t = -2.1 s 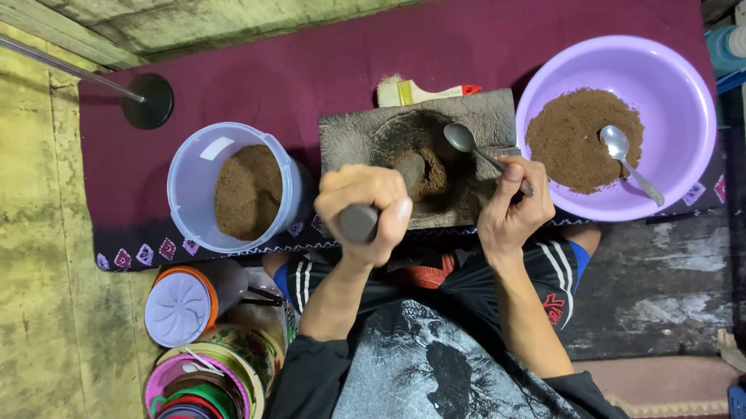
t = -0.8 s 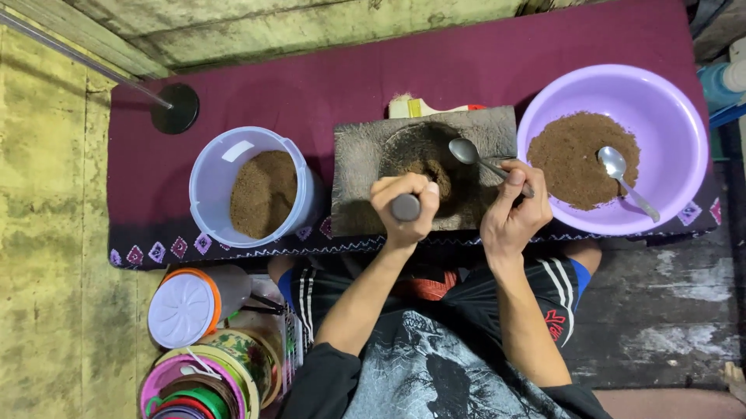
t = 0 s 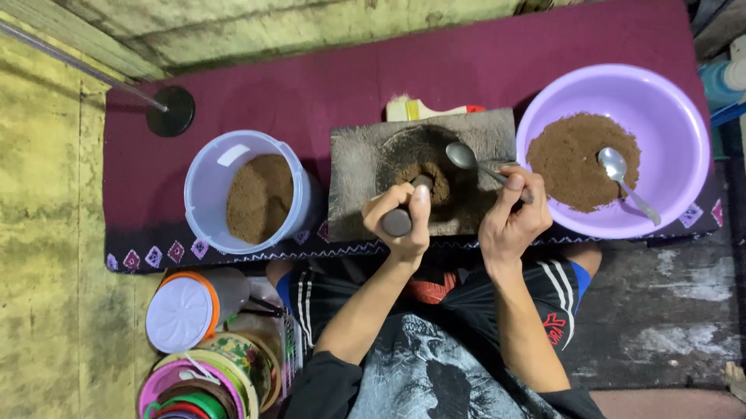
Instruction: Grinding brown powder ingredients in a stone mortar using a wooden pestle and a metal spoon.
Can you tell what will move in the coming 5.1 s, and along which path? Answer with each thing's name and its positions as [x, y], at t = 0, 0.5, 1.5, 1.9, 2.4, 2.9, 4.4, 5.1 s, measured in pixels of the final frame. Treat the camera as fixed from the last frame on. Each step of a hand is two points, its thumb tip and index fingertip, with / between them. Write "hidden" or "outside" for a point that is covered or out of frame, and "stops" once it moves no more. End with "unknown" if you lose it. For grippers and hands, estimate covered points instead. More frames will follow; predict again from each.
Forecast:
dark wooden pestle: [409, 203] [394, 199] [412, 184] [400, 200] [404, 194] [402, 190] [391, 189] [403, 189]
left hand: [418, 179]/[411, 215] [404, 182]/[399, 217] [449, 175]/[421, 198] [407, 180]/[405, 212] [424, 168]/[419, 195] [428, 177]/[398, 214] [398, 182]/[380, 217] [412, 177]/[397, 208]

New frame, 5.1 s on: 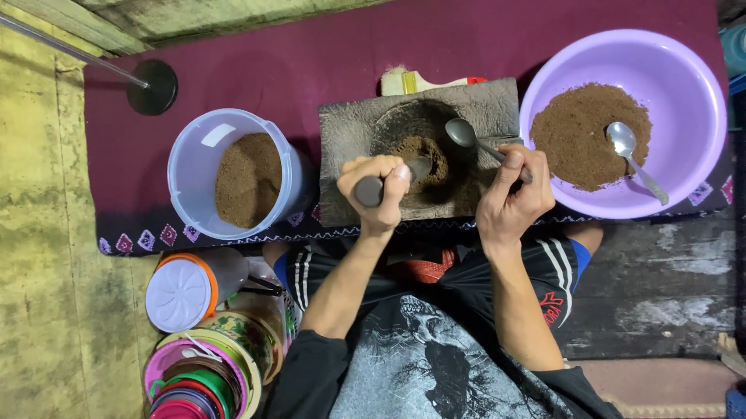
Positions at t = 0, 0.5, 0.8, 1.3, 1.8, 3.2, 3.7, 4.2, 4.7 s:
dark wooden pestle: [396, 179] [408, 168] [398, 174] [406, 167] [382, 185] [396, 183] [397, 166] [394, 174] [398, 177]
left hand: [405, 166]/[390, 199] [437, 160]/[410, 193] [412, 169]/[399, 195] [421, 164]/[406, 196] [398, 185]/[383, 217] [399, 177]/[392, 208] [419, 167]/[392, 198] [408, 161]/[387, 194] [404, 167]/[387, 202]

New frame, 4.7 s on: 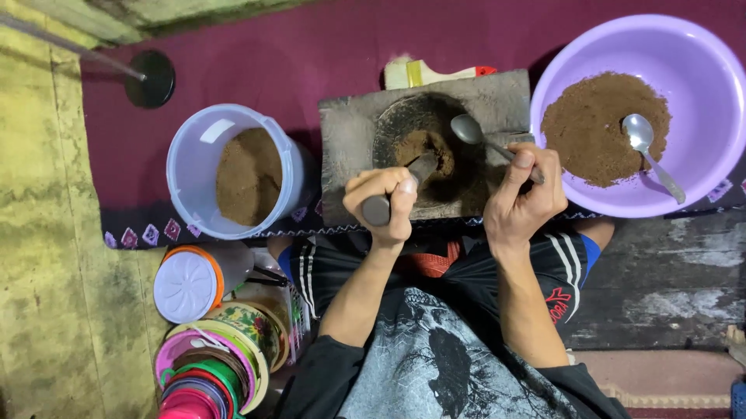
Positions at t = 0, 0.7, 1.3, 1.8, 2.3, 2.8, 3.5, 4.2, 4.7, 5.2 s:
dark wooden pestle: [402, 186] [402, 179] [378, 187] [400, 178] [398, 170] [401, 181] [407, 190] [413, 181] [393, 190] [408, 192]
left hand: [409, 177]/[391, 212] [405, 167]/[396, 195] [382, 195]/[363, 226] [430, 167]/[404, 199] [425, 158]/[395, 195] [408, 159]/[396, 198] [417, 181]/[406, 220] [435, 198]/[418, 223] [406, 201]/[396, 223] [421, 197]/[408, 224]

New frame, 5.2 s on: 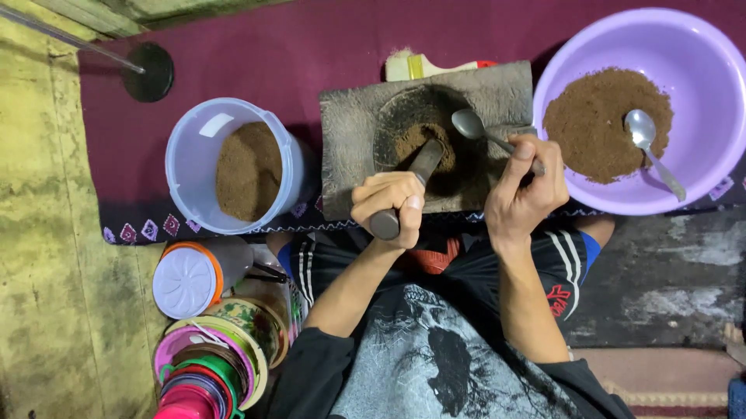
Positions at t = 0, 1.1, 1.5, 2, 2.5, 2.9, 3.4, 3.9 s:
dark wooden pestle: [410, 184] [397, 191] [392, 188] [398, 178] [397, 165] [395, 175] [396, 167] [381, 171]
left hand: [424, 189]/[410, 216] [405, 186]/[393, 214] [407, 188]/[387, 219] [405, 177]/[396, 202] [418, 151]/[389, 185] [422, 168]/[390, 199] [425, 154]/[396, 185] [403, 162]/[374, 202]

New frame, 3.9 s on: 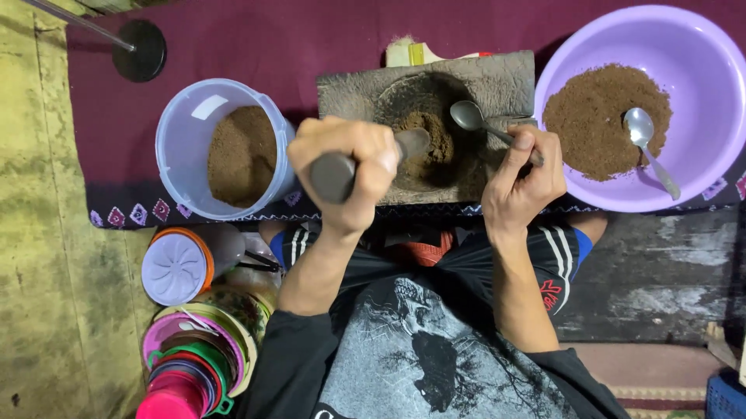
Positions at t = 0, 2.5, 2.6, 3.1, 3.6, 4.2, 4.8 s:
dark wooden pestle: [377, 157] [323, 163] [346, 167] [339, 127] [385, 145] [344, 161] [326, 165]
dull gray metal spoon: [495, 132] [436, 158] [448, 160] [447, 146] [474, 111] [461, 145] [443, 115]
left hand: [399, 148]/[368, 189] [277, 184]/[268, 203] [285, 185]/[280, 196] [323, 125]/[317, 152] [394, 152]/[388, 173] [344, 184]/[342, 211] [299, 195]/[298, 215]
right hand: [530, 131]/[508, 131] [434, 169]/[445, 163] [452, 176]/[454, 157] [452, 147]/[449, 138] [485, 129]/[484, 122] [471, 153]/[468, 155] [453, 129]/[446, 131]

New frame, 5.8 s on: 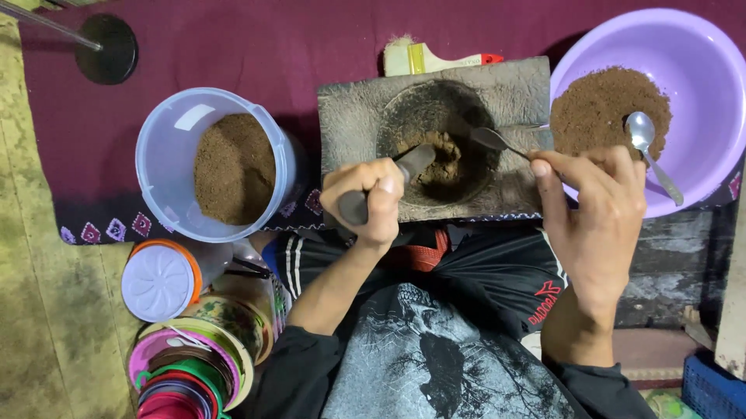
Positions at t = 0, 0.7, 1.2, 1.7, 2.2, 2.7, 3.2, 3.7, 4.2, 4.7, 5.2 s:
dark wooden pestle: [390, 178] [387, 213] [372, 167] [403, 181] [385, 172] [395, 158] [410, 176] [374, 202] [391, 170] [408, 176] [398, 218]
dull gray metal spoon: [519, 152] [531, 170] [451, 171] [527, 146] [471, 188] [457, 189] [525, 151] [469, 171] [476, 157] [508, 140] [464, 170]
left hand: [380, 181]/[374, 203] [383, 232]/[404, 231] [341, 156]/[334, 193] [403, 174]/[399, 201] [386, 170]/[366, 208] [401, 143]/[382, 187] [413, 168]/[406, 193] [356, 217]/[341, 259] [396, 156]/[389, 191] [416, 178]/[405, 205] [391, 257]/[363, 280]
right hand: [535, 163]/[537, 156] [568, 176]/[561, 171] [453, 180]/[453, 176] [549, 145]/[545, 140] [481, 192]/[474, 188] [469, 194]/[470, 198] [545, 165]/[546, 155] [481, 166]/[480, 169] [482, 151]/[485, 158] [528, 152]/[524, 140] [466, 187]/[463, 167]

